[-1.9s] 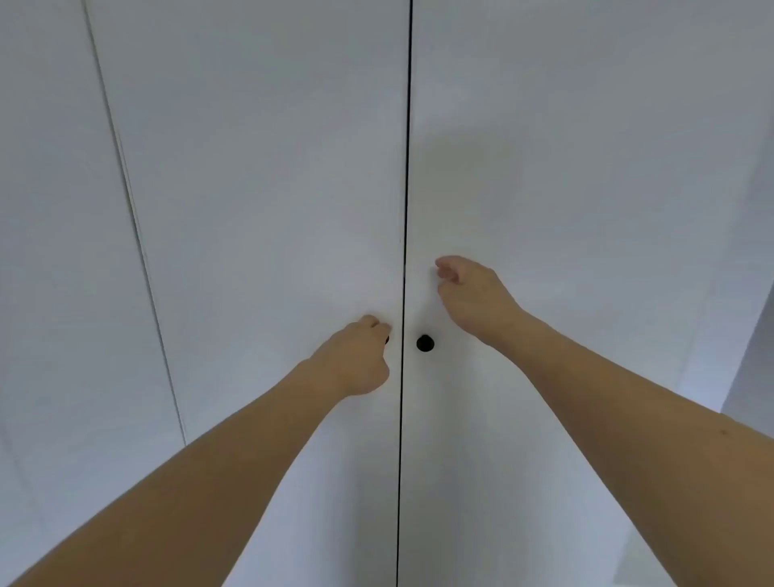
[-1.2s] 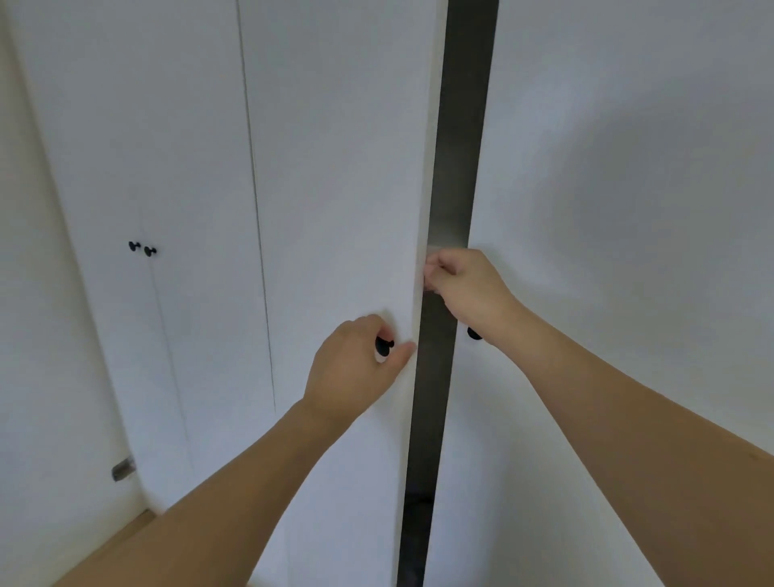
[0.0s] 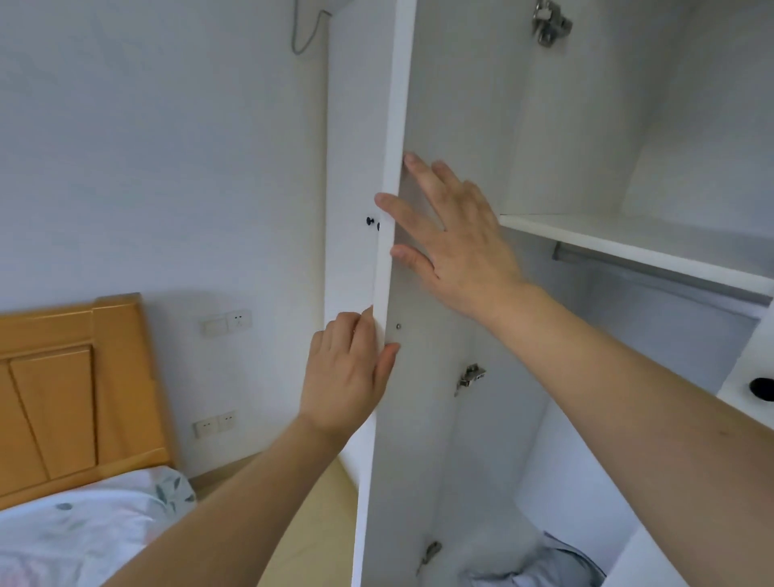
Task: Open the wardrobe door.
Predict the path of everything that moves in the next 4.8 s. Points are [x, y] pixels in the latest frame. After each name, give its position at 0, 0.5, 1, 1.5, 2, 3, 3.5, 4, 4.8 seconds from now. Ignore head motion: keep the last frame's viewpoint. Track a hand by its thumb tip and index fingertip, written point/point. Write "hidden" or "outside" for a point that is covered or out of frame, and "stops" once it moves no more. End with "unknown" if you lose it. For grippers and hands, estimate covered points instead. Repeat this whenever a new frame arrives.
white wardrobe door with black knob: [435, 327] [378, 288] [372, 278] [349, 536] stops
white wardrobe door with black knob: [744, 387] [744, 387] [744, 387] [744, 387] [744, 387] outside outside hidden hidden
left hand: [391, 340]/[367, 320] [307, 297]/[300, 307] [305, 292]/[293, 270] [475, 284]/[466, 253] [665, 349]/[657, 317] [719, 408]/[715, 428] [734, 509]/[723, 520] outside unknown
right hand: [399, 241]/[388, 191] [313, 210]/[304, 176] [318, 204]/[301, 169] [562, 190]/[570, 130] [769, 218]/outside outside outside unknown

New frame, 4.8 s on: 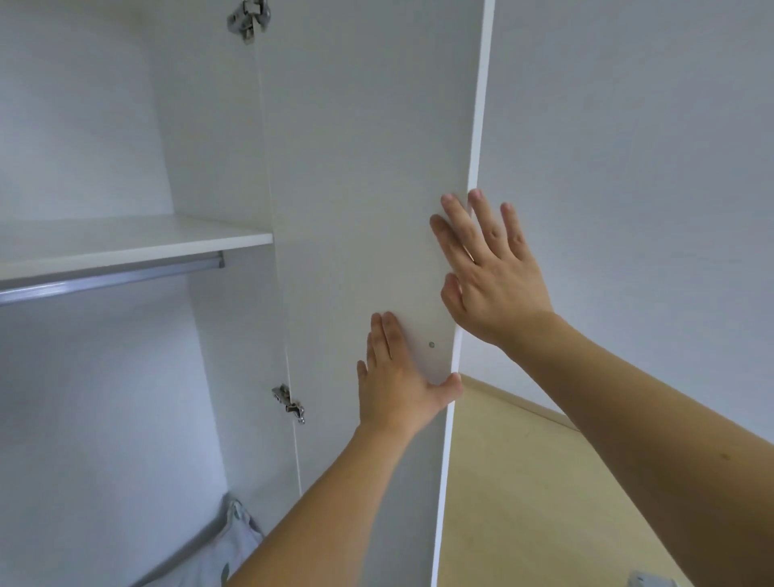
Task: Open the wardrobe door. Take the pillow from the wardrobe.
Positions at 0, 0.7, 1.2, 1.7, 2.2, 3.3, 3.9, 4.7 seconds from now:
white wardrobe door with black knob: [369, 266] [427, 571] stops
floral pillow: [212, 557] [212, 557] [212, 557] [212, 557] outside outside outside outside
left hand: [458, 376]/[383, 316] [274, 435]/[243, 398] outside/[37, 566] outside outside outside outside outside
right hand: [457, 271]/[445, 214] [327, 346]/[325, 294] [151, 517]/[144, 468] outside/[202, 586] outside outside outside outside

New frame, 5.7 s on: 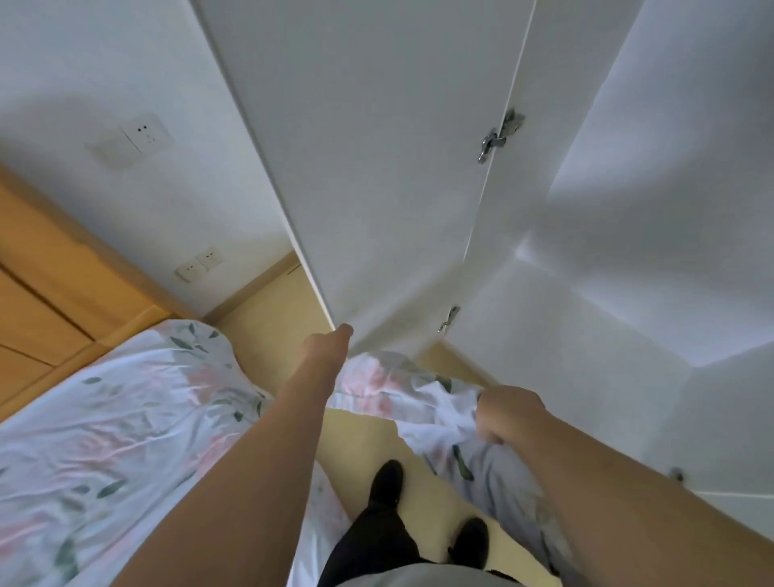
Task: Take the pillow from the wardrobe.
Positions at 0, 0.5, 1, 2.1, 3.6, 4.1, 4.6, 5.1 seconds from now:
white wardrobe door with black knob: [375, 157] [348, 136] [477, 191] [760, 115] outside stops
white wardrobe door with black knob: [744, 514] [744, 514] [744, 514] [744, 514] [744, 514] [744, 514] hidden outside
floral pillow: [460, 442] [470, 436] [559, 502] [707, 579] outside outside outside outside
left hand: [347, 328]/[336, 349] [338, 293]/[335, 306] [452, 360]/[445, 371] [648, 390]/[693, 326] outside outside outside outside
right hand: [495, 421]/[491, 412] [501, 427]/[507, 424] [597, 499]/[599, 500] outside outside outside outside outside

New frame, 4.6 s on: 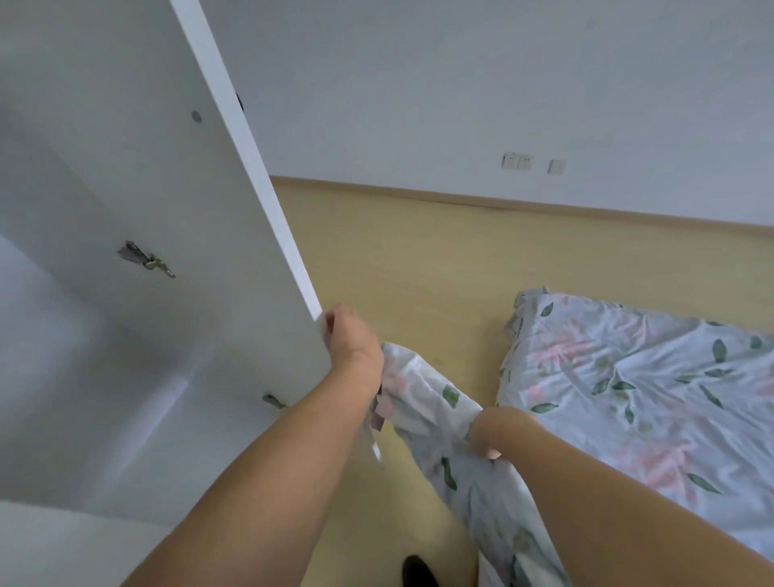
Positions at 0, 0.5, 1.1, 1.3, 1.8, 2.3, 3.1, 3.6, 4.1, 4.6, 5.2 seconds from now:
white wardrobe door with black knob: [193, 218] [33, 274] outside outside outside outside hidden hidden hidden hidden hidden
floral pillow: [466, 460] [407, 468] [278, 485] [252, 480] [220, 447] [170, 524] outside hidden hidden hidden hidden
left hand: [342, 349]/[337, 355] [266, 445]/[243, 414] [94, 465]/[81, 436] [60, 466]/[58, 436] [45, 474]/[64, 435] [156, 577]/[92, 567] unknown
right hand: [478, 450]/[482, 447] [435, 452]/[438, 440] [282, 441]/[287, 448] [242, 437]/[257, 437] [203, 421]/[211, 417] [167, 493]/[169, 490] outside unknown

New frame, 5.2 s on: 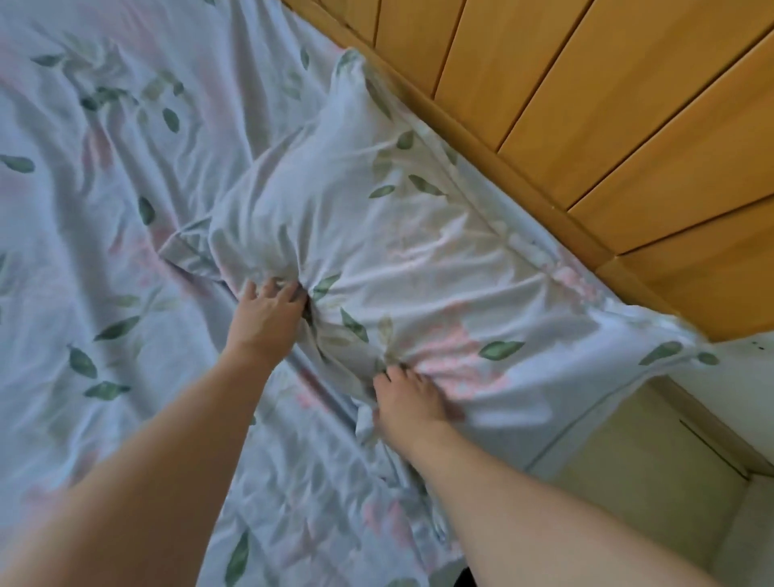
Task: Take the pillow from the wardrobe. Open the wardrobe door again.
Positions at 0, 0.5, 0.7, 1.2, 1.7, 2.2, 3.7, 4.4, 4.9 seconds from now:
floral pillow: [405, 284] [421, 289] [421, 289] [421, 289] [421, 289] hidden hidden hidden hidden
left hand: [292, 318]/[300, 290] [432, 358]/[422, 296] [607, 431]/[578, 328] unknown
right hand: [378, 400]/[379, 383] [539, 472]/[545, 384] outside/[772, 471] unknown

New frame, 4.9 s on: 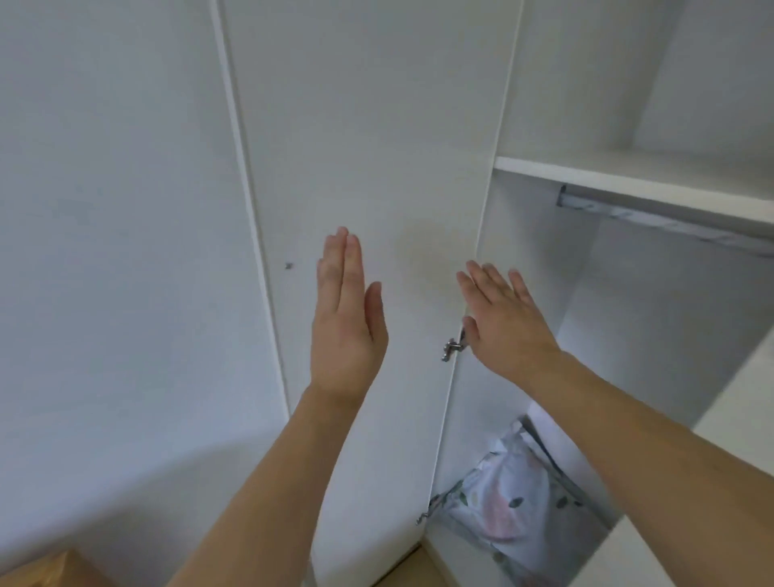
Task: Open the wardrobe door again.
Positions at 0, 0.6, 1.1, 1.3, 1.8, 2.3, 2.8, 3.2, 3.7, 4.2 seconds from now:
white wardrobe door with black knob: [726, 436] [726, 436] outside outside outside outside hidden hidden hidden hidden
left hand: [371, 283]/[350, 238] [668, 343]/[666, 305] [726, 396]/[742, 409] [722, 419]/[728, 429] [747, 552]/[731, 549] outside unknown
right hand: [467, 311]/[463, 266] outside outside outside outside unknown

